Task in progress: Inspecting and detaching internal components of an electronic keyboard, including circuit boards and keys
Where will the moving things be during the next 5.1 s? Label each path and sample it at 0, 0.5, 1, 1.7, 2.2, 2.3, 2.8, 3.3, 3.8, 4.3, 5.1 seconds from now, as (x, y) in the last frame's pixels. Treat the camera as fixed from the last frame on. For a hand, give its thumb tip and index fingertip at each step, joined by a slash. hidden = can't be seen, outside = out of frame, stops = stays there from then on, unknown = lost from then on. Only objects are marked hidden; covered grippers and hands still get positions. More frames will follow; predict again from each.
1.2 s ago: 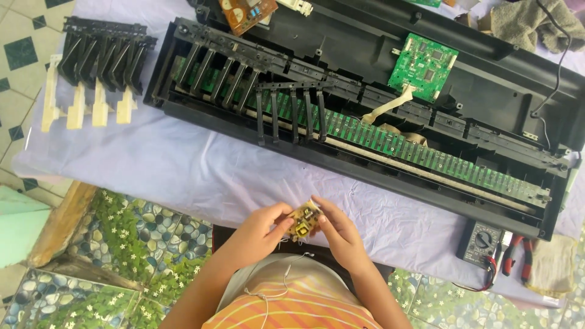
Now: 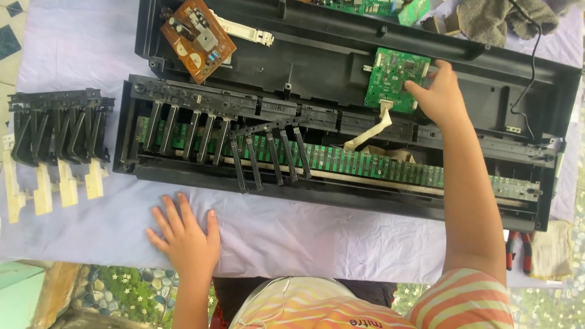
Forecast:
square green circuit board with ribbon cable: (397, 80) (443, 63) (449, 56) (409, 86) stops
brown circuit board: (197, 39) (197, 39) (197, 39) (197, 39) (202, 40) (204, 42) (139, 111) (96, 138) (60, 117) (72, 118) (72, 118)
white piano key: (244, 32) (244, 32) (244, 32) (244, 32) (244, 32) (244, 32) (244, 32) (244, 32) (221, 22) (228, 21) (415, 160)
small gray LCD display: hidden hidden hidden hidden hidden hidden (200, 56) (200, 56) (200, 56) (219, 53) (402, 208)
left hand: (210, 214)/(179, 196) (211, 216)/(182, 197) (212, 216)/(184, 197) (212, 216)/(185, 197) (214, 215)/(188, 195) (213, 214)/(188, 194) (148, 213)/(143, 175) (73, 189)/(76, 181) (35, 151)/(50, 145) (43, 110)/(27, 93) (166, 27)/(159, 21)
right hand: (408, 80)/(438, 62) (459, 62)/(465, 49) (476, 67)/(491, 49) (430, 53)/(445, 39) (233, 43)/(229, 45) (232, 43)/(231, 39) (197, 134)/(194, 120) (177, 144)/(162, 138) (222, 69)/(223, 49) (241, 66)/(240, 38) (388, 227)/(395, 190)

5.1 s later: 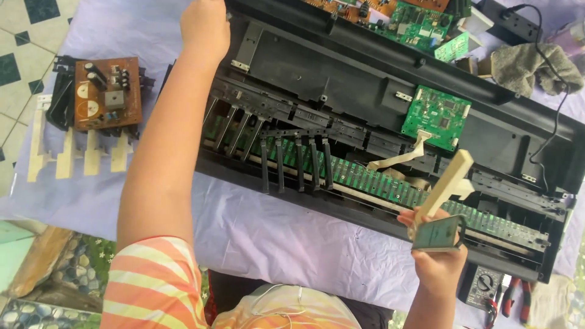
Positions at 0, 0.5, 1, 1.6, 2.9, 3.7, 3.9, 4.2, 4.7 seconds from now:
white piano key: (443, 190) (236, 186) (101, 151) (94, 142) (168, 170) (117, 154) (111, 154) stops
small gray LCD display: (437, 234) (232, 237) (95, 180) (134, 148) (163, 157) (148, 150) (146, 149) (138, 151) (138, 151)
small black component: (228, 16) (111, 190) (103, 173) (93, 153) hidden hidden hidden hidden hidden
set of five black keys: (296, 158) (296, 158) (296, 158) (296, 158) (296, 158) (296, 158) (296, 158) (305, 159) (331, 153)
left hand: (222, 21)/(218, 14) (125, 190)/(109, 200) (85, 175)/(66, 173) (94, 157)/(89, 154) (156, 175)/(146, 153) (151, 167)/(137, 146) (147, 166)/(136, 146) (157, 172)/(146, 154) (212, 110)/(191, 99)
right hand: (414, 251)/(424, 216) (236, 254)/(243, 219) (124, 183)/(114, 163) (173, 167)/(144, 165) (477, 292)/(517, 290) (440, 248)/(462, 242) (351, 203)/(359, 183) (330, 172)/(339, 162) (366, 184)/(370, 171)

